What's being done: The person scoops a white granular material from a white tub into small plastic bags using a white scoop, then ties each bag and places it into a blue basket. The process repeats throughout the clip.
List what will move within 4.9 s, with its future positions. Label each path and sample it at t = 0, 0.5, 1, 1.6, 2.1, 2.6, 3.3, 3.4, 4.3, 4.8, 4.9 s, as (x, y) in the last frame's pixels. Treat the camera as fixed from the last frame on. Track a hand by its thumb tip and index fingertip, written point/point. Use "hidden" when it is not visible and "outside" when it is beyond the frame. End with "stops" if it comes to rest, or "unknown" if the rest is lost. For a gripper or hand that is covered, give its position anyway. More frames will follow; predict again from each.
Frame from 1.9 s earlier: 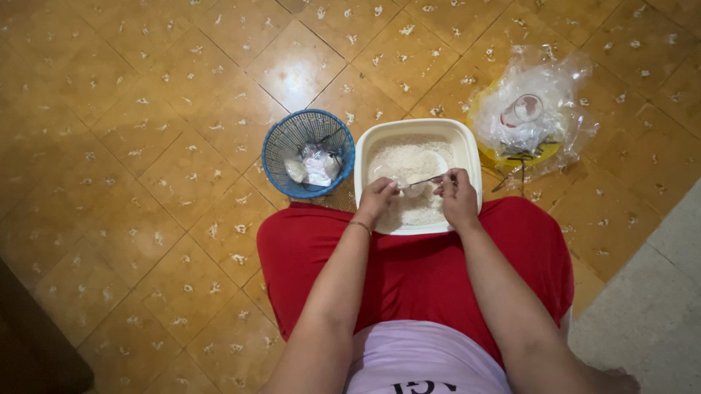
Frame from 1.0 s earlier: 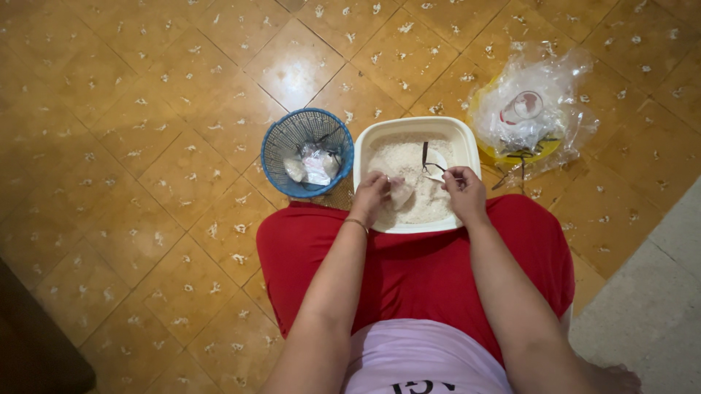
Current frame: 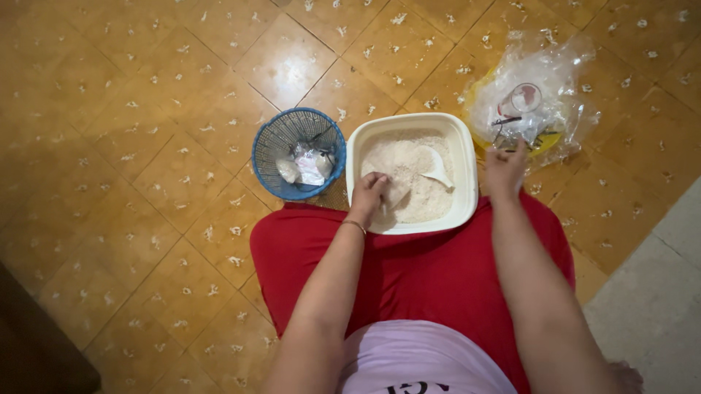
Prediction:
left hand: (385, 178)/(390, 181) (396, 185)/(401, 186) (387, 183)/(392, 186) (389, 184)/(396, 186) (395, 188)/(397, 193) (393, 188)/(392, 193) (388, 186)/(390, 191) (388, 185)/(390, 190) (388, 185)/(390, 191) (401, 194)/(387, 180) (400, 195)/(388, 178)
right hand: (488, 150)/(514, 138) (405, 195)/(409, 189) (425, 181)/(424, 181) (410, 198)/(415, 197) (417, 190)/(418, 192) (420, 189)/(419, 189) (422, 187)/(418, 187) (416, 195)/(415, 193) (416, 190)/(416, 187) (410, 209)/(411, 184) (411, 208)/(412, 182)

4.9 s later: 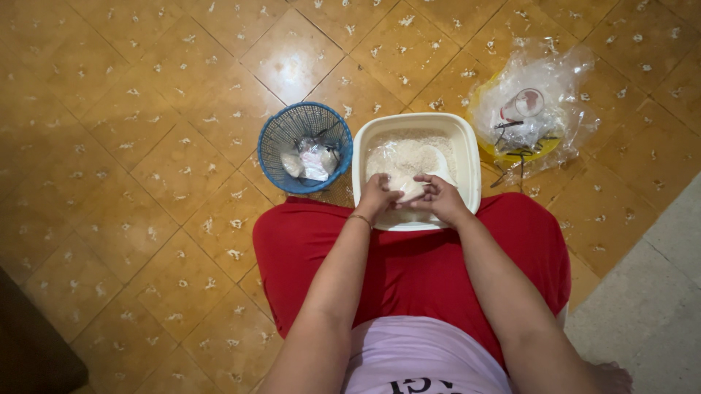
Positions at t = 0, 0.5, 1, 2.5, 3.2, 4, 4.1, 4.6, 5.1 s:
small clear plastic bag: (406, 185) (402, 180) (399, 176) (396, 163) (395, 160) (392, 171) (393, 171) (395, 163) (399, 158)
left hand: (402, 193)/(390, 176) (399, 189)/(385, 168) (388, 191)/(389, 191) (391, 165)/(386, 165) (390, 169)/(389, 151) (378, 167)/(380, 171) (383, 169)/(379, 170) (383, 151)/(385, 150) (392, 148)/(392, 146)
right hand: (414, 206)/(414, 180) (416, 194)/(416, 183) (411, 182)/(412, 179) (401, 161)/(406, 160) (395, 171)/(412, 170) (399, 166)/(406, 166) (398, 164)/(409, 165) (405, 154)/(412, 152) (402, 158)/(411, 154)

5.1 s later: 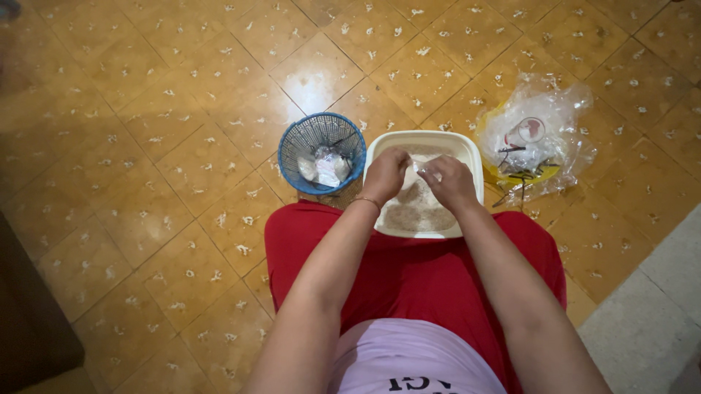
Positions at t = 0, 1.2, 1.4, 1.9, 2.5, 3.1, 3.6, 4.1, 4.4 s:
small clear plastic bag: (414, 171) (413, 177) (412, 177) (412, 170) (413, 199) (412, 177) (412, 169) stops
left hand: (408, 161)/(409, 159) (406, 179)/(405, 177) (408, 174)/(402, 175) (406, 173)/(404, 171) (403, 193)/(398, 190) (403, 178)/(397, 176) (403, 180)/(396, 178) (401, 177)/(393, 178) (409, 176)/(394, 171)
right hand: (418, 171)/(426, 168) (418, 179)/(420, 174) (417, 176)/(424, 178) (410, 183)/(415, 177) (419, 179)/(419, 176) (419, 187)/(422, 183) (424, 178)/(426, 171) stops

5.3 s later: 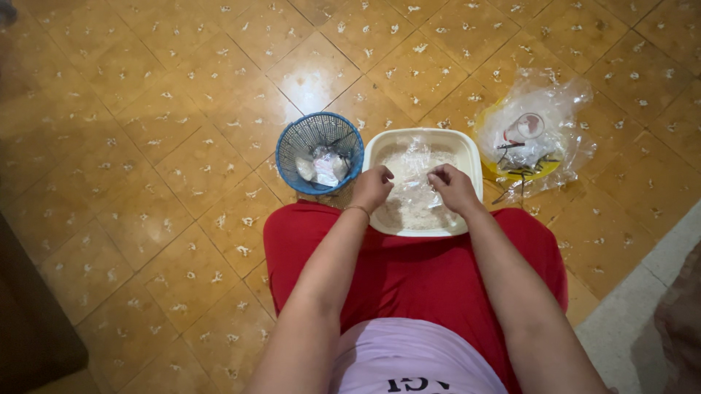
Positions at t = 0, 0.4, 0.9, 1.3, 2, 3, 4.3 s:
small clear plastic bag: (417, 172) (442, 165) (501, 139) (521, 141) hidden hidden hidden
left hand: (391, 184)/(391, 177) (409, 211)/(409, 188) (410, 213)/(407, 192) stops
right hand: (430, 178)/(432, 176) (460, 166)/(462, 154) (512, 153)/(516, 146) (507, 162)/(518, 148) (517, 171)/(524, 161) (544, 162)/(540, 161) (528, 140)/(531, 142)

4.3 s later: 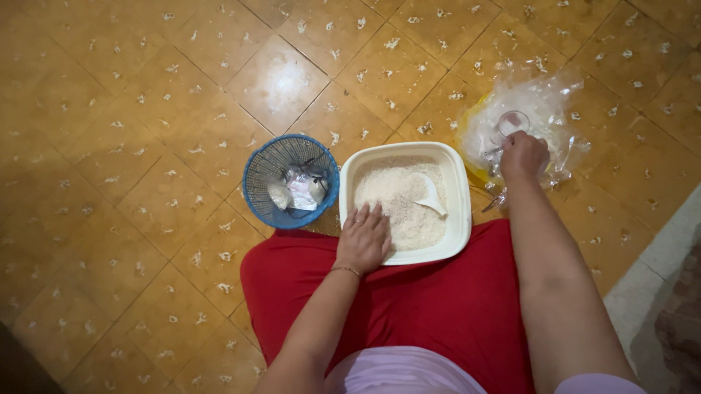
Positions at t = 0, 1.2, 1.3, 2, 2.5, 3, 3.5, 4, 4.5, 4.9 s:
small clear plastic bag: hidden hidden hidden hidden hidden hidden (533, 123) (511, 149) hidden hidden
clear plastic cup with red label: (512, 127) (536, 98) (540, 96) (539, 100) (522, 110) (509, 114) (507, 114) (515, 107) (562, 77) (534, 119)
left hand: (388, 238)/(385, 216) (390, 239)/(387, 216) (391, 239)/(388, 215) (456, 124)/(453, 121) (452, 152)/(445, 145) (439, 150)/(434, 151) (507, 95)/(503, 93) (488, 147)/(491, 150) (487, 148)/(483, 149) (493, 149)/(486, 141)
right hand: (507, 141)/(510, 142) (550, 100)/(553, 97) (548, 102)/(553, 99) (525, 115)/(535, 116) (512, 126)/(524, 123) (507, 131)/(515, 127) (511, 132)/(514, 131) (514, 119)/(521, 117) (564, 93)/(568, 92) (532, 135)/(538, 133)

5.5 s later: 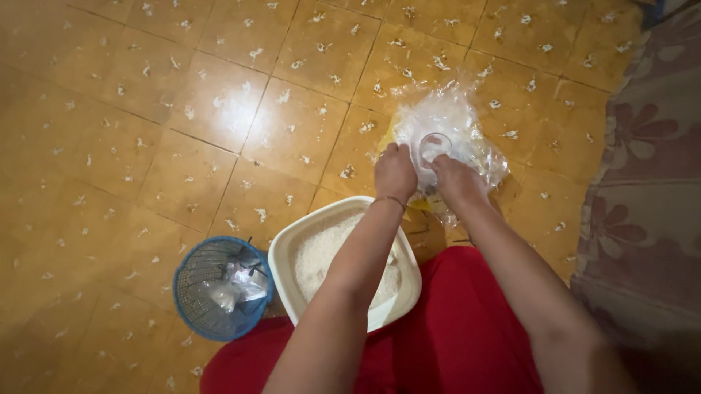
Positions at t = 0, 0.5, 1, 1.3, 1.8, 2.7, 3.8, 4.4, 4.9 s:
clear plastic cup with red label: (436, 150) (456, 129) (444, 149) (436, 156) (434, 145) stops
white plastic scoop: (366, 250) (366, 250) (366, 250) (366, 250) (366, 250) (366, 250) (333, 242) (315, 275) (303, 274)
left hand: (406, 163)/(407, 155) (446, 201)/(436, 173) (425, 182)/(412, 161) (421, 179)/(415, 160) (322, 213)/(318, 202) (313, 281)/(309, 264) (291, 288)/(272, 262) stops
right hand: (436, 167)/(439, 169) (466, 142)/(463, 144) (447, 166)/(451, 164) (439, 175)/(440, 168) (358, 220)/(363, 198) (331, 270)/(320, 252) (351, 240)/(352, 229) (341, 267)/(329, 262) (323, 273)/(314, 260)

